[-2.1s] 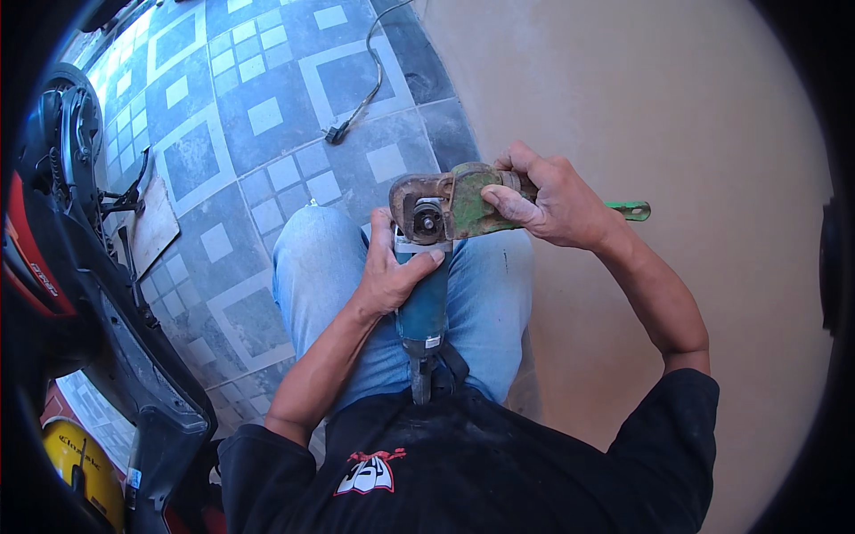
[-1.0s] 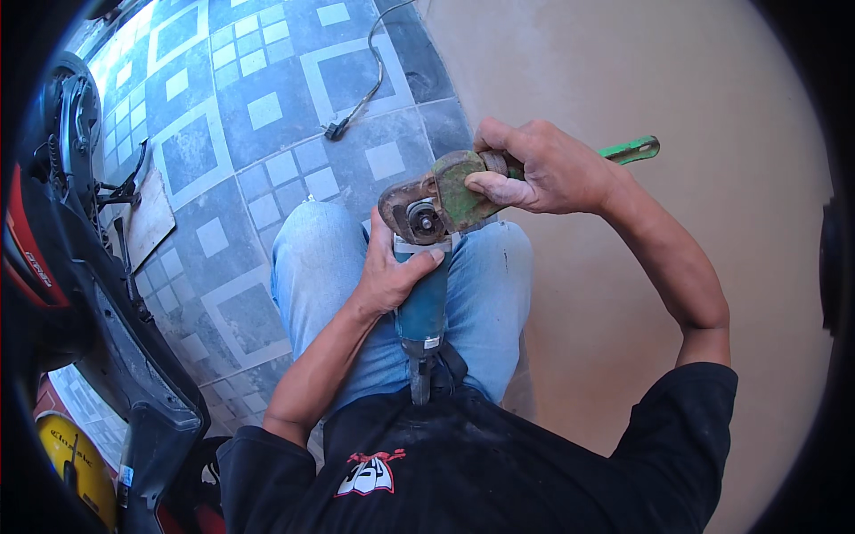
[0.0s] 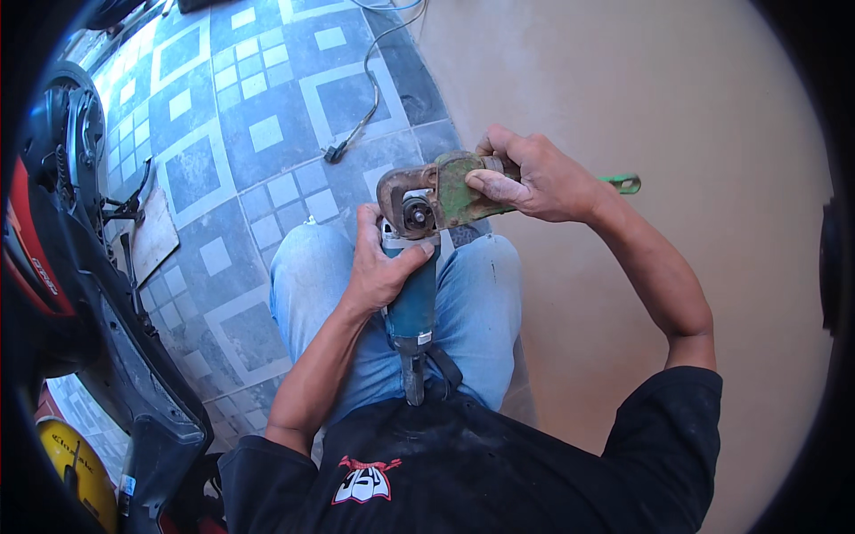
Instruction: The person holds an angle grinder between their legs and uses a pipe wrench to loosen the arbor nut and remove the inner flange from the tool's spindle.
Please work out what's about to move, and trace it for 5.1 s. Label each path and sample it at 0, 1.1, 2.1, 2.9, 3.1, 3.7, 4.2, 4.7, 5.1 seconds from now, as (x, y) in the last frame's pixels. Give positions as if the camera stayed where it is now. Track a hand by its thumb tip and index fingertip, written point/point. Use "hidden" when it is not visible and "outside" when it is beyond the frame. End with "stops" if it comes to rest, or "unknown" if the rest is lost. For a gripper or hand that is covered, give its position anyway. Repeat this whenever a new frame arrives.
teal angle grinder: (410, 287) (420, 278) (420, 292) (419, 298) (418, 299) (417, 303) (410, 296) stops
green pipe wrench: (481, 188) (494, 264) (475, 284) (491, 269) (496, 259) (498, 237) (490, 234) (487, 244) (488, 243)
left hand: (429, 245)/(398, 207) (450, 242)/(426, 199) (445, 261)/(425, 215) (457, 280)/(434, 224) (457, 282)/(433, 227) (453, 283)/(435, 224) (445, 275)/(422, 221) unknown
right hand: (472, 187)/(488, 168) (496, 292)/(488, 261) (477, 318)/(459, 306) (499, 303)/(493, 290) (513, 288)/(508, 275) (525, 252)/(520, 232) (519, 236)/(516, 245) (521, 247)/(499, 254) (514, 248)/(495, 240)

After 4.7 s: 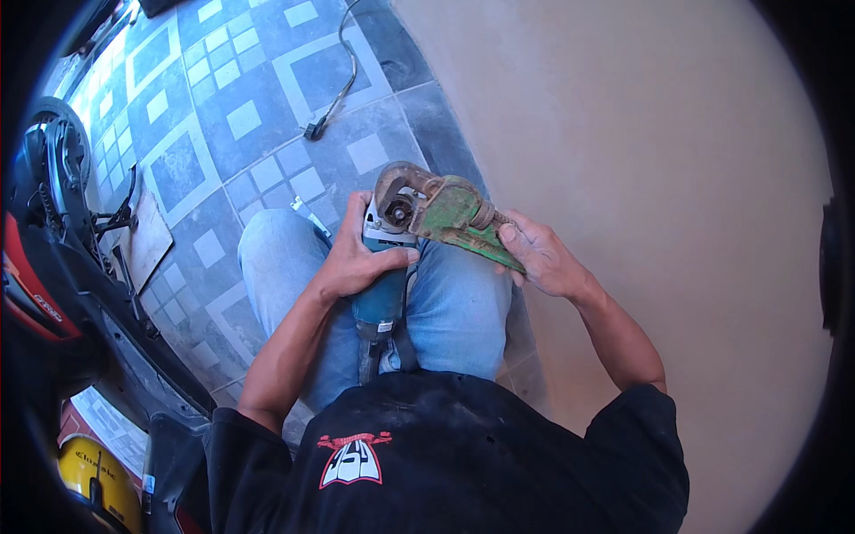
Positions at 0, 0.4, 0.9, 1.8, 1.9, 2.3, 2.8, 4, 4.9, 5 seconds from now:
right hand: (503, 225)/(482, 230) (493, 227)/(477, 215) (488, 213)/(476, 201) (487, 219)/(479, 205) (485, 222)/(480, 206) (488, 221)/(484, 208) (490, 215)/(487, 206) (483, 218)/(482, 191) (482, 211)/(480, 188) (484, 211)/(482, 185)

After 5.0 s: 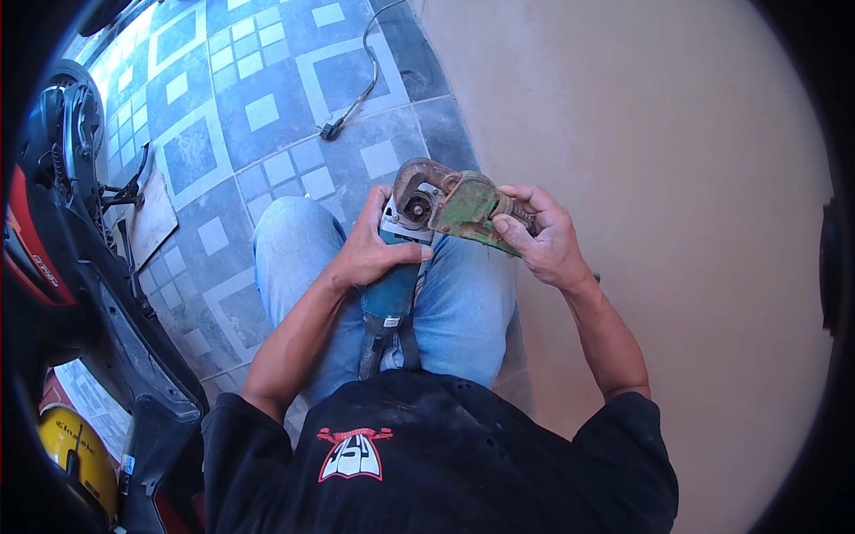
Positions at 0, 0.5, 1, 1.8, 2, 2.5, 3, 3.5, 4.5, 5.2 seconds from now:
green pipe wrench: (484, 215) (484, 214) (484, 214) (479, 237) (480, 237) (477, 234) (476, 229) (473, 229) (470, 236) (466, 230)
right hand: (494, 218)/(494, 195) (495, 220)/(497, 190) (500, 218)/(500, 190) (490, 243)/(498, 217) (488, 244)/(498, 218) (492, 234)/(493, 209) (490, 238)/(493, 213) (485, 227)/(486, 209) (481, 238)/(486, 221) (483, 227)/(476, 224)

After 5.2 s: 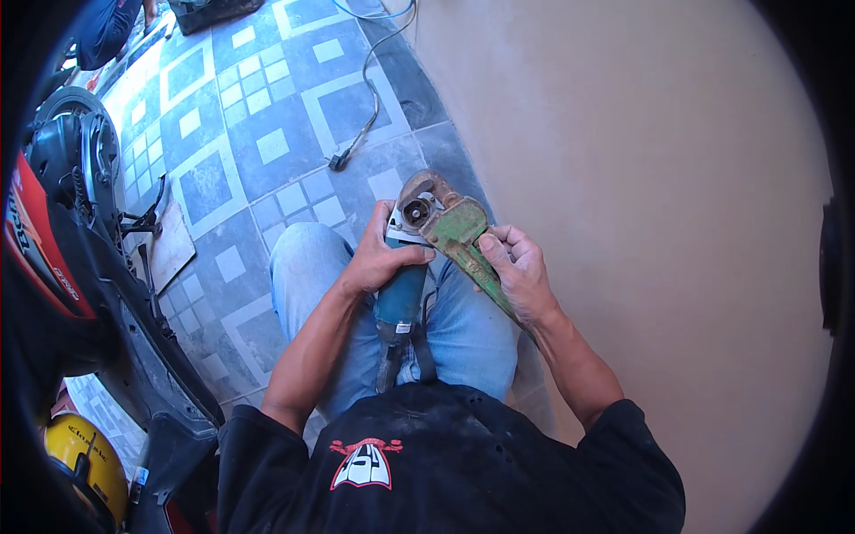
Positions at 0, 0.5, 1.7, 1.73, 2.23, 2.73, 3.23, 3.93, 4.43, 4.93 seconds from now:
left hand: (432, 252)/(411, 208) (432, 241)/(410, 207) (435, 245)/(394, 212) (435, 246)/(394, 212) (429, 252)/(393, 218) (428, 251)/(389, 218) (426, 250)/(390, 214) stops
right hand: (482, 238)/(477, 237) (472, 233)/(476, 226) (469, 249)/(463, 256) (469, 249)/(464, 256) (474, 247)/(466, 249) (476, 240)/(465, 245) (477, 235)/(468, 242) (478, 230)/(466, 247) (483, 230)/(470, 246) (475, 233)/(473, 240)

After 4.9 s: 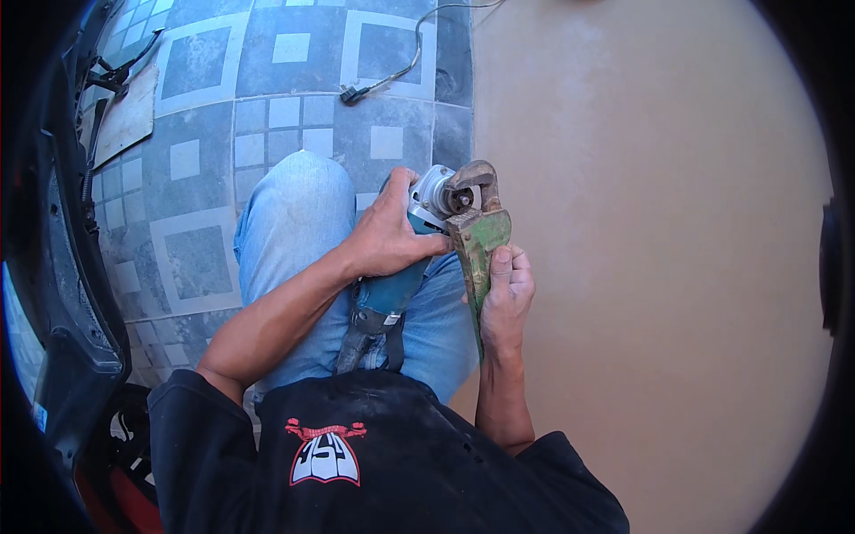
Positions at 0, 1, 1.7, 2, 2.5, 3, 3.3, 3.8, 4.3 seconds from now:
green pipe wrench: (480, 247) (483, 247) (487, 245) (489, 240) (496, 235) (499, 225) (500, 230) (506, 233) (510, 227)
left hand: (448, 243)/(418, 186) (443, 241)/(425, 187) (448, 244)/(423, 189) (452, 245)/(426, 189) (451, 249)/(433, 191) (447, 249)/(428, 194) (443, 248)/(430, 195) (443, 247)/(436, 189) (433, 249)/(435, 187)
right hand: (505, 246)/(489, 247) (506, 248)/(494, 244) (510, 244)/(497, 244) (509, 240)/(502, 235) (516, 226)/(507, 220) (513, 217)/(513, 212) (511, 223)/(515, 215) (515, 229)/(523, 221) (521, 222)/(529, 212)

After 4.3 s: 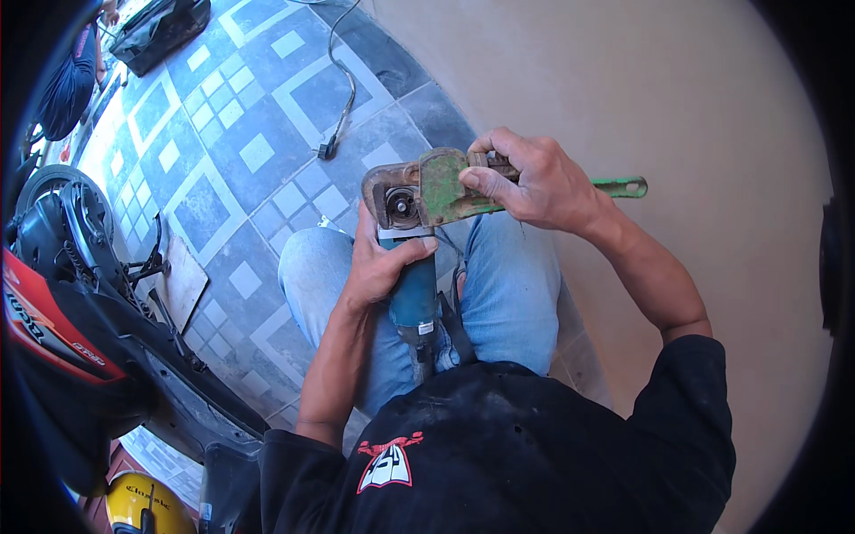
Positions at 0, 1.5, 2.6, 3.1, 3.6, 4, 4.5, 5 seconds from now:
green pipe wrench: (468, 186) (460, 165) (461, 228) (463, 242) (463, 240) (455, 242) (445, 247) (457, 237)
left hand: (430, 244)/(404, 190) (439, 244)/(405, 192) (434, 233)/(401, 199) (440, 232)/(399, 200) (431, 235)/(386, 203) stops
right hand: (470, 175)/(480, 157) (450, 151)/(463, 143) (475, 225)/(480, 219) (478, 239)/(476, 239) (482, 229)/(471, 240) (473, 232)/(461, 244) (467, 235)/(451, 251) (471, 224)/(471, 231)

